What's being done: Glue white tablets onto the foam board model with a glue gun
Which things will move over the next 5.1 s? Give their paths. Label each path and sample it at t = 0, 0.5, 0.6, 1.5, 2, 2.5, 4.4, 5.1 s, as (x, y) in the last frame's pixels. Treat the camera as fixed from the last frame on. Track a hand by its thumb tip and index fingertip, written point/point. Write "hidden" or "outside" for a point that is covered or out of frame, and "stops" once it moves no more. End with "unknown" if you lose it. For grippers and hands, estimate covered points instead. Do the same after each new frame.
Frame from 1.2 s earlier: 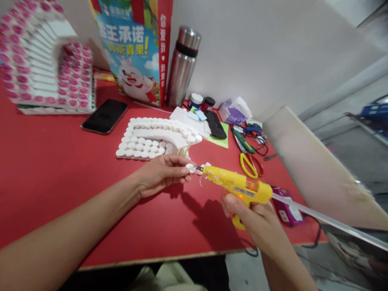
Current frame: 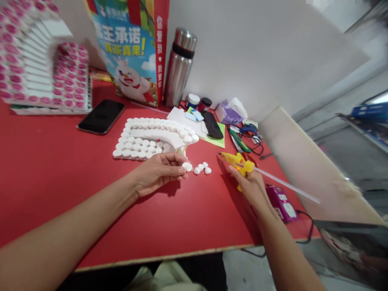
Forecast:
white round tablet: (187, 167) (188, 167) (189, 167) (195, 181) (196, 178) (211, 137) hidden hidden
left hand: (188, 171)/(186, 162) (189, 171)/(187, 163) (189, 171)/(187, 163) (193, 186)/(195, 177) (194, 183)/(198, 171) (198, 208)/(188, 208) (183, 178)/(181, 177) (184, 175)/(181, 176)
right hand: (230, 166)/(230, 171) (239, 185)/(247, 181) (242, 189)/(246, 186) (198, 185)/(190, 178) (201, 181)/(192, 177) (211, 138)/(214, 139) (187, 146)/(186, 135) (183, 148)/(180, 142)

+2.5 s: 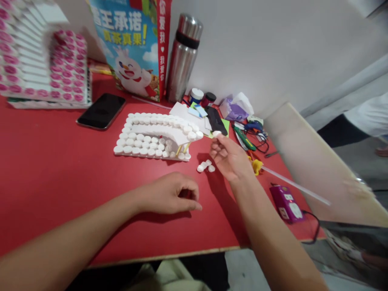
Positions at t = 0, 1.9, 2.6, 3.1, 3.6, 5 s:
yellow hot glue gun: (255, 166) (255, 166) (255, 166) (255, 166) (255, 166) (246, 162)
left hand: (202, 208)/(191, 208) (186, 176)/(184, 175) (187, 173)/(183, 174) (187, 173)/(183, 174) (188, 174)/(183, 174) (197, 198)/(199, 203)
right hand: (217, 135)/(220, 136) (190, 143)/(189, 132) (186, 145)/(183, 139) (186, 145)/(184, 139) (180, 146)/(188, 140) (241, 168)/(244, 171)

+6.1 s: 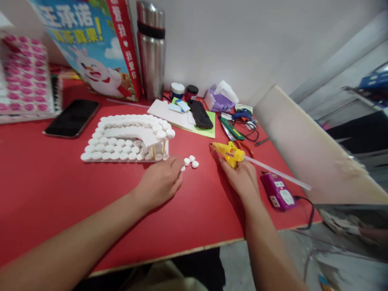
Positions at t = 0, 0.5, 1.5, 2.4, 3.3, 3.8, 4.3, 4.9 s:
yellow hot glue gun: (230, 153) (230, 152) (232, 153) (230, 152) (224, 151) (224, 150) (223, 149) (221, 154)
white round tablet: (192, 158) (191, 158) (188, 170) (183, 160) (188, 171) (186, 168) (186, 165) (185, 161)
left hand: (180, 170)/(182, 167) (190, 162)/(189, 160) (188, 174)/(195, 168) (177, 161)/(180, 157) (188, 174)/(189, 161) (188, 173)/(189, 165) (182, 165)/(185, 162) (181, 161)/(183, 160)
right hand: (221, 157)/(224, 161) (220, 156)/(224, 161) (222, 155)/(222, 157) (221, 151)/(215, 156) (215, 150)/(209, 154) (216, 150)/(209, 153) (216, 150)/(208, 153) (203, 158)/(206, 156)

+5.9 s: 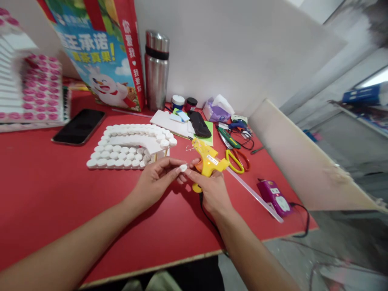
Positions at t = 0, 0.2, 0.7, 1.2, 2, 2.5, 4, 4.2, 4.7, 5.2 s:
yellow hot glue gun: (209, 159) (208, 160) (206, 160) (205, 160) (206, 160) (207, 159) (215, 178) (212, 181) (208, 181) (209, 183)
left hand: (186, 168)/(187, 167) (188, 168)/(188, 168) (189, 174)/(186, 171) (187, 174)/(188, 172) (188, 171)/(187, 165) (184, 168)/(184, 170) (177, 167)/(180, 168) stops
right hand: (186, 169)/(193, 163) (186, 168)/(192, 164) (184, 169)/(190, 166) (184, 170)/(190, 166) (187, 168)/(193, 163) (186, 169)/(193, 162) (209, 182)/(209, 196) (205, 186)/(208, 201) (203, 186)/(208, 203) (204, 188)/(211, 207)

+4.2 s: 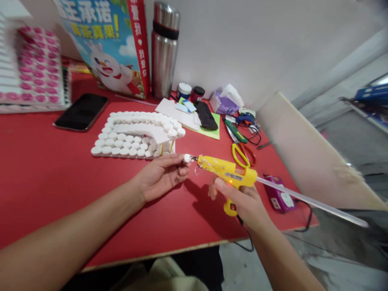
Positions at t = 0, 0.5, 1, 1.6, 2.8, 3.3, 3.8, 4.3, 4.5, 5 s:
yellow hot glue gun: (231, 175) (227, 174) (229, 177) (229, 177) (230, 152) (235, 151) stops
white round tablet: (187, 158) (187, 158) (187, 158) (187, 157) (193, 165) (195, 171) (198, 205) (197, 206) (206, 177) hidden
left hand: (185, 158)/(187, 160) (184, 159)/(188, 160) (184, 160)/(186, 158) (184, 159)/(186, 157) (191, 166)/(193, 160) (198, 173)/(200, 164) (198, 209)/(209, 176) (196, 209)/(209, 176) (198, 201)/(205, 172) (171, 198)/(170, 201)
right hand: (215, 179)/(216, 194) (212, 179)/(216, 197) (213, 181)/(219, 200) (214, 181)/(219, 199) (222, 155)/(223, 155) (242, 177)/(244, 170) (201, 211)/(191, 201) (200, 211)/(194, 205) (204, 178)/(203, 174) (174, 141)/(177, 142)

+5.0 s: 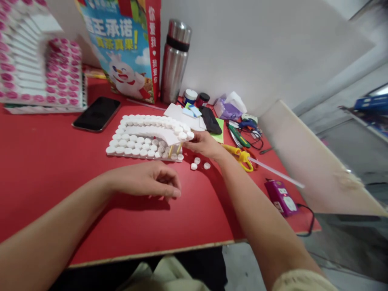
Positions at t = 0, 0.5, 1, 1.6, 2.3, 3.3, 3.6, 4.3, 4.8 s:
left hand: (182, 197)/(179, 200) (181, 174)/(173, 181) (179, 170)/(171, 179) (177, 169)/(171, 177) (179, 170)/(171, 178) (186, 188)/(178, 198) (191, 195)/(181, 203) (206, 201)/(193, 207) (195, 203)/(194, 206)
right hand: (182, 144)/(184, 145) (178, 149)/(184, 147) (179, 149)/(182, 147) (176, 150)/(179, 145) (178, 150)/(179, 144) (197, 145)/(203, 147) (220, 171)/(228, 184) (219, 165)/(214, 158) (202, 162)/(195, 156)

